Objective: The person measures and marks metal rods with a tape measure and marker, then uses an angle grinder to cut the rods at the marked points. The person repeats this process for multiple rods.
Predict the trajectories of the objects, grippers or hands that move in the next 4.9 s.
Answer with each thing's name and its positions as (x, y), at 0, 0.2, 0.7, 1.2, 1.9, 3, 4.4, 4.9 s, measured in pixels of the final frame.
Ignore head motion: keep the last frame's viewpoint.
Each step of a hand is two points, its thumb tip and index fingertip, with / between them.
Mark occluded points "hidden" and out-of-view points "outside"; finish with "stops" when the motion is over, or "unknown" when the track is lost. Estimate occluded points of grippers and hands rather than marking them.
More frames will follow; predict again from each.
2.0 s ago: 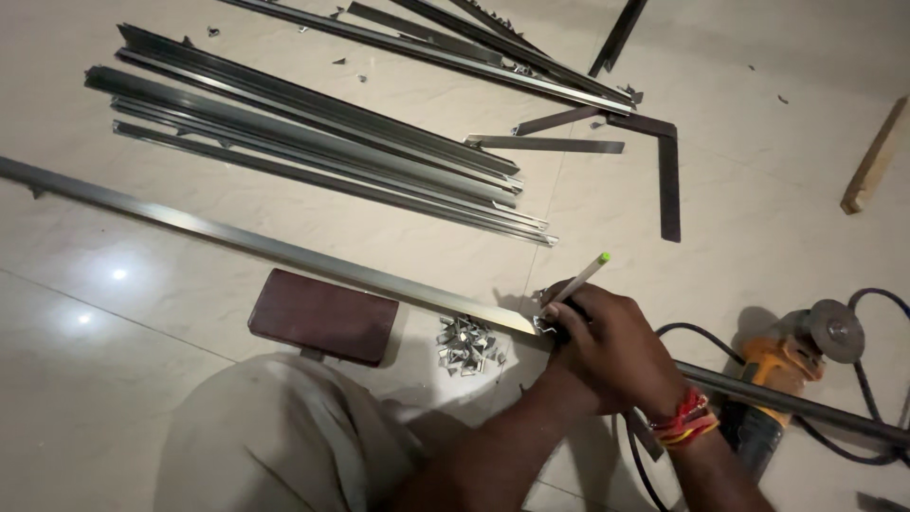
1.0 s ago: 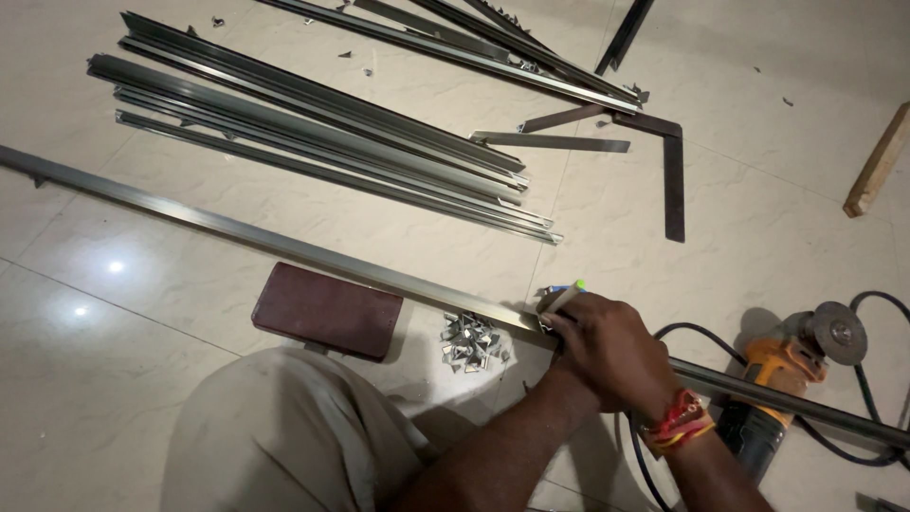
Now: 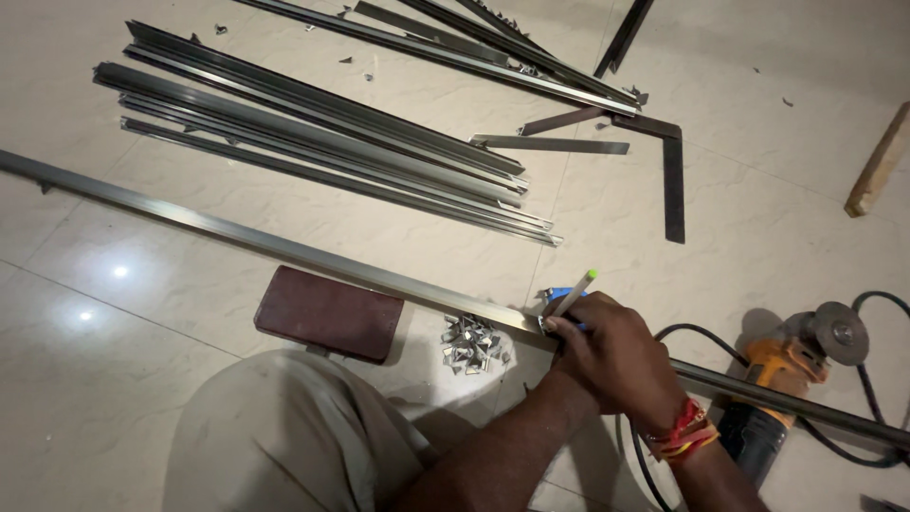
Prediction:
pen with green cap: (573, 294) (565, 300) (566, 299) (559, 302) (560, 300) (561, 300) (833, 346) (820, 350)
long metal rod: (412, 289) (414, 290) (417, 291) (417, 292) (419, 292) (418, 293) (461, 250) (467, 265)
mitred metal channel piece: (754, 391) (756, 393) (758, 394) (757, 394) (756, 395) (755, 395) (789, 346) (812, 371)
left hand: (658, 386)/(656, 337) (659, 385)/(656, 340) (654, 380)/(656, 343) (658, 376)/(662, 339) (655, 379)/(655, 345) (651, 371)/(645, 340) (676, 331)/(658, 313) (672, 342)/(656, 325)
right hand: (551, 325)/(554, 315) (551, 329)/(554, 319) (548, 324)/(552, 315) (543, 326)/(548, 320) (545, 325)/(550, 319) (544, 324)/(550, 322) (769, 365)/(760, 362) (748, 335)/(740, 356)

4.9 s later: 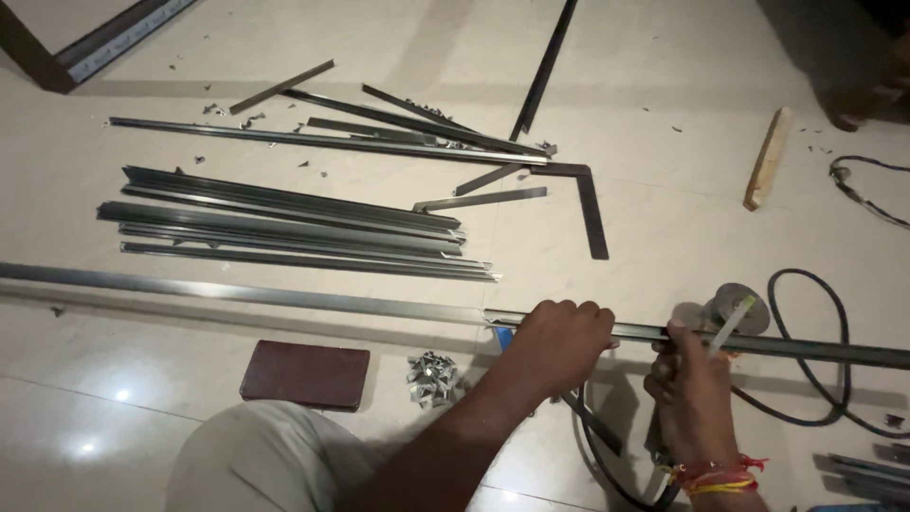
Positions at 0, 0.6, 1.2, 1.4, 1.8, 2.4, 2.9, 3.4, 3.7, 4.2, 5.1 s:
pen with green cap: (731, 324) (760, 324) (707, 398) (645, 399) (493, 331) (512, 303) (478, 330) (474, 313) (469, 320) (516, 378) (517, 466)
long metal rod: (427, 311) (453, 302) (475, 266) (467, 264) (438, 243) (423, 253) (443, 266) (436, 264) (431, 265) (461, 281) (519, 274)
mitred metal channel piece: (704, 338) (715, 335) (713, 414) (683, 420) (591, 350) (389, 291) stops
blue tape measure: (506, 337) (506, 337) (506, 337) (506, 337) (506, 337) (520, 337) (490, 334) (478, 335) (473, 331) (484, 344) (484, 344)
left hand: (614, 344)/(598, 332) (460, 313)/(455, 301) (458, 276)/(455, 255) (461, 272)/(460, 249) (467, 258)/(469, 234) (469, 266)/(472, 246) (471, 276)/(474, 261) (473, 276)/(476, 261) (474, 278)/(477, 262) (475, 293)/(475, 275) (459, 280)/(457, 260)
right hand: (674, 325)/(673, 344) (698, 327)/(691, 341) (657, 389)/(647, 408) (601, 391)/(591, 411) (483, 345)/(472, 355) (513, 333)/(539, 313) (469, 355)/(515, 329) (465, 342)/(502, 321) (462, 342)/(486, 317) (521, 397)/(533, 390) (670, 387)/(670, 396)

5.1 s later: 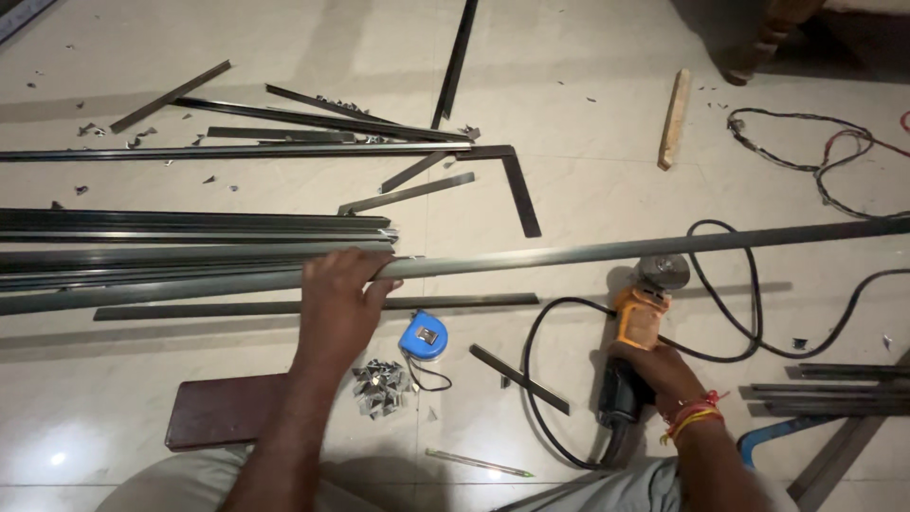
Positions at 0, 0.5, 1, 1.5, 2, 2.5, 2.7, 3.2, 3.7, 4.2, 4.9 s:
long metal rod: (455, 265) (452, 257) (430, 307) (408, 327) (389, 330) (389, 330) (389, 330) (381, 327) (365, 335) stops
orange angle grinder: (637, 334) (649, 326) (816, 388) (745, 328) (665, 339) (630, 342) (628, 339) (569, 357) (544, 348) (535, 355) (533, 355)
left hand: (395, 280)/(391, 259) (394, 275)/(389, 253) (428, 320)/(422, 302) (436, 337)/(431, 317) (565, 455)/(582, 381) (597, 486)/(619, 392) (566, 445)/(574, 368) (435, 319)/(418, 316) (454, 336)/(426, 325) stops
right hand: (615, 347)/(616, 354) (657, 314)/(631, 325) (831, 345)/(790, 330) (775, 331)/(721, 311) (668, 339)/(625, 342) (641, 337)/(603, 350) (632, 335)/(607, 343) (562, 371)/(575, 357) (543, 367)/(557, 340) (535, 371)/(545, 350) (528, 373)/(545, 350)

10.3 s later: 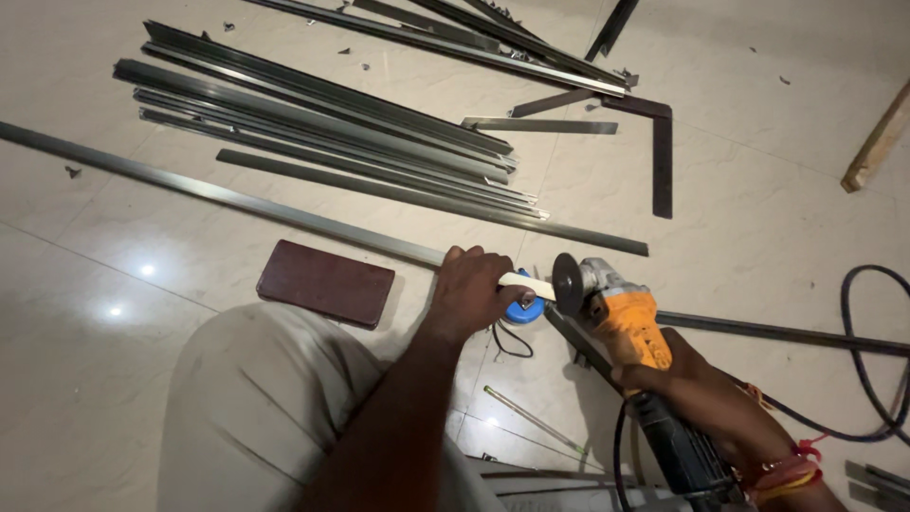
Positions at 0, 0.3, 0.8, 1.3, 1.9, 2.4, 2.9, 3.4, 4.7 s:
long metal rod: (284, 212) (296, 224) (327, 229) stops
shorter metal rod piece: (754, 330) (754, 330) (761, 330) (574, 111) (419, 159) (452, 152) (364, 145) (367, 210) (361, 198)
orange angle grinder: (643, 358) (706, 375) (841, 412) (836, 395) (687, 371) (654, 387) (671, 392) (669, 391) (618, 394)
left hand: (529, 297)/(508, 282) (530, 289)/(511, 270) (612, 311)/(623, 297) (556, 180)/(546, 153) (493, 200)/(464, 188) (514, 228)/(516, 205) (518, 241)/(525, 231) (486, 294)/(484, 273) (493, 264)/(459, 242)
right hand: (617, 370)/(632, 349) (689, 364)/(681, 373) (849, 400)/(809, 396) (833, 387)/(781, 383) (680, 373)/(644, 379) (646, 391)/(617, 391) (662, 394)/(631, 399) (661, 390)/(629, 401) (613, 398)/(597, 370)

